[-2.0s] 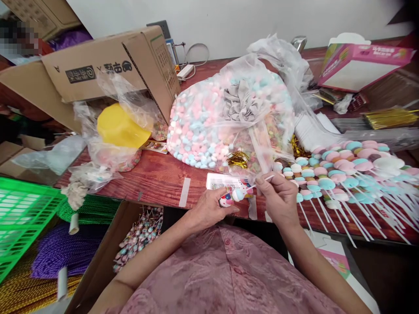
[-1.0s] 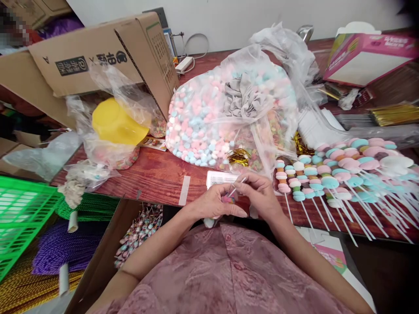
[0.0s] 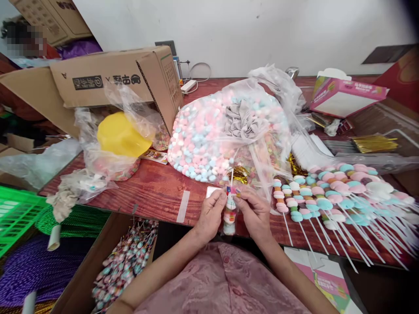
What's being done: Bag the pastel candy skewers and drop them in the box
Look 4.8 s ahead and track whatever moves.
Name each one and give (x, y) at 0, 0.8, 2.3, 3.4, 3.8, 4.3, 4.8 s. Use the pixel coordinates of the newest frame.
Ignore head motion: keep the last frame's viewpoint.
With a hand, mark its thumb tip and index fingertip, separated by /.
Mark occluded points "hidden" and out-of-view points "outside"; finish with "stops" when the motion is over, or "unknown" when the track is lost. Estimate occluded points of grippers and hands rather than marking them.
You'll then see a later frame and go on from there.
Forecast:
pastel candy skewer: (230, 208) (216, 224) (206, 207) (212, 214) (221, 215) (212, 248) (214, 258)
printed clear candy bag: (230, 213) (214, 227) (205, 210) (210, 217) (218, 219) (207, 247) (208, 253)
gold twist tie: hidden hidden hidden (215, 195) (224, 201) (231, 238) (227, 270)
left hand: (228, 193)/(235, 197) (229, 205)/(229, 216) (214, 196)/(214, 199) (222, 198)/(224, 203) (230, 208)/(226, 217) (231, 260)/(230, 250) (226, 287)/(225, 268)
right hand: (233, 200)/(231, 205) (235, 209)/(221, 204) (252, 171)/(249, 175) (226, 204)/(221, 196) (226, 210)/(231, 213) (245, 256)/(231, 254) (233, 262)/(230, 263)

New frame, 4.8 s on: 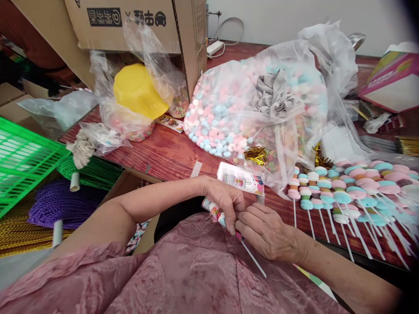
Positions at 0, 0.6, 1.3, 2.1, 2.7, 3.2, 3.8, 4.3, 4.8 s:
pastel candy skewer: (224, 221) (233, 203) (244, 184) hidden hidden hidden hidden hidden hidden
pastel candy skewer: (294, 185) (294, 185) (294, 185) (294, 185) (294, 185) (339, 191) (321, 194) (314, 195) (326, 203)
printed clear candy bag: (219, 215) (230, 201) (243, 185) hidden hidden hidden hidden hidden hidden
gold twist tie: (236, 232) (244, 206) (252, 177) hidden hidden hidden hidden hidden hidden
left hand: (236, 244)/(235, 230) (252, 210)/(251, 217) (248, 191)/(261, 181) (229, 196)/(233, 194) (237, 177)/(240, 184) (241, 179)/(241, 184) (245, 179)/(243, 186) (240, 178)/(239, 184) (241, 181)/(241, 186)
right hand: (242, 228)/(237, 229) (261, 180)/(257, 188) (255, 183)/(255, 190) (258, 198)/(248, 199) (302, 207)/(291, 206) (368, 195)/(361, 192) (338, 193)/(330, 194) (338, 199)/(334, 196) (399, 221)/(408, 218)

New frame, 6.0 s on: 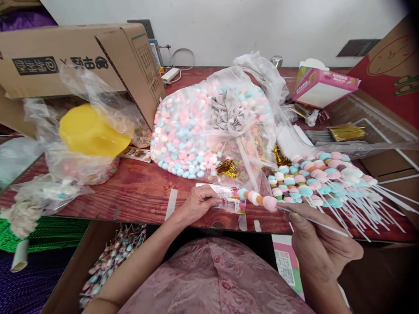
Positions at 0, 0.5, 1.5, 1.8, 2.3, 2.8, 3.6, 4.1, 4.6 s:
pastel candy skewer: (258, 200) (257, 206) (248, 201) (241, 205) (239, 202) (236, 206) (240, 208) (242, 207) (238, 206)
printed clear candy bag: (224, 198) (223, 198) (226, 206) (227, 209) (225, 206) (228, 212) (230, 219) (227, 216) (222, 215)
left hand: (222, 201)/(221, 203) (224, 206)/(225, 208) (244, 224)/(238, 214) (250, 231)/(242, 220) (244, 226)/(236, 213) (255, 241)/(235, 226) (253, 258)/(239, 193) (243, 242)/(235, 230) (238, 228)/(230, 219)
right hand: (288, 211)/(290, 207) (289, 200)/(292, 199) (278, 193)/(279, 193) (262, 198)/(262, 201) (257, 189)/(260, 198) (254, 188)/(252, 193) (254, 186)/(260, 192) (264, 187)/(265, 193) (267, 189)/(264, 192)

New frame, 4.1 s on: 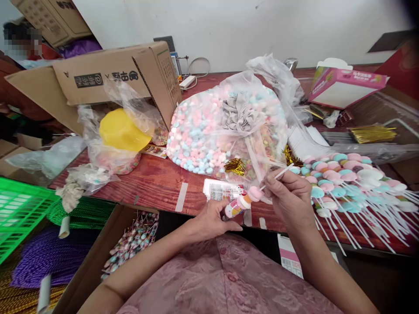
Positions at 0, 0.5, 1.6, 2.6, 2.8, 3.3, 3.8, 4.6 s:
pastel candy skewer: (246, 200) (242, 199) (237, 202) (220, 212) (229, 206) (225, 211) (218, 213) (223, 206)
printed clear candy bag: (232, 209) (228, 208) (227, 207) (214, 221) (224, 209) (224, 214) (215, 216) (223, 210)
left hand: (245, 232)/(238, 221) (241, 218)/(235, 211) (245, 230)/(240, 218) (241, 231)/(233, 221) (236, 232)/(236, 211) (238, 222)/(237, 216) (227, 200)/(223, 205) (222, 191)/(223, 203)
right hand: (265, 178)/(266, 185) (267, 179)/(265, 184) (250, 187)/(262, 185) (225, 205)/(228, 210) (243, 193)/(246, 196) (227, 204)/(230, 213) (228, 196)/(216, 192) (225, 191)/(220, 188)

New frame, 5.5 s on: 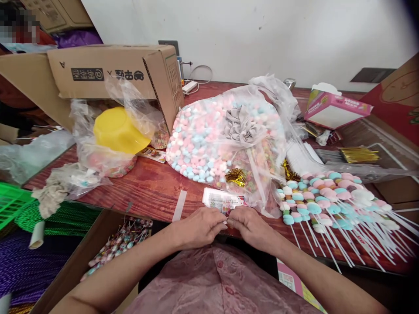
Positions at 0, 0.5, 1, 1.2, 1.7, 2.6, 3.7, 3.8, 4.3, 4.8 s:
pastel candy skewer: (224, 224) (221, 221) (205, 215) (199, 214) (215, 208) (220, 221) (220, 223) (222, 223) (210, 251) (211, 255)
printed clear candy bag: (223, 226) (220, 223) (203, 218) (197, 217) (214, 213) (217, 225) (217, 226) (220, 225) (205, 251) (207, 254)
gold twist tie: hidden hidden hidden hidden (238, 190) (235, 211) (224, 205) (226, 207) (230, 252) (228, 259)
left hand: (226, 227)/(221, 234) (222, 229)/(215, 235) (215, 200)/(211, 213) (208, 199)/(207, 208) (225, 192)/(229, 198) (230, 207)/(228, 216) (228, 210)/(222, 222) (229, 213)/(224, 226) (229, 257)/(227, 256) (232, 275)/(230, 261)
right hand: (229, 219)/(233, 232) (227, 220)/(227, 230) (243, 171)/(242, 170) (252, 164)/(246, 165) (247, 192)/(239, 189) (240, 213)/(237, 216) (229, 215)/(230, 217) (229, 218)/(231, 218) (244, 251)/(227, 250) (243, 261)/(228, 264)

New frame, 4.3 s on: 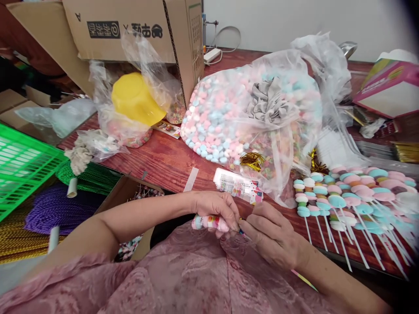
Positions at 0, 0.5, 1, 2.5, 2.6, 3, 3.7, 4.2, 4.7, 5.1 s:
pastel candy skewer: (218, 224) (219, 228) (217, 228) (208, 207) (190, 212) hidden hidden hidden hidden hidden
pastel candy skewer: (302, 199) (302, 199) (302, 199) (302, 199) (302, 199) (302, 199) (302, 199) (318, 221) (305, 218) (304, 217)
printed clear candy bag: (213, 223) (215, 226) (213, 224) (206, 208) (187, 212) hidden hidden hidden hidden hidden
gold twist tie: (239, 229) (235, 234) (232, 239) (217, 207) (197, 212) hidden hidden hidden hidden hidden
left hand: (238, 233)/(235, 231) (239, 249)/(238, 237) (229, 241)/(223, 235) (208, 208)/(209, 214) (188, 212)/(186, 220) (234, 201)/(239, 198) (241, 194)/(248, 191) (234, 187)/(235, 193) stops
right hand: (253, 231)/(236, 227) (251, 239)/(236, 238) (242, 238)/(236, 242) (219, 207)/(220, 210) (221, 210)/(219, 211) (260, 214)/(250, 213) (312, 218)/(302, 210) (356, 231)/(358, 226) (338, 222)/(336, 224) (334, 222)/(332, 224)

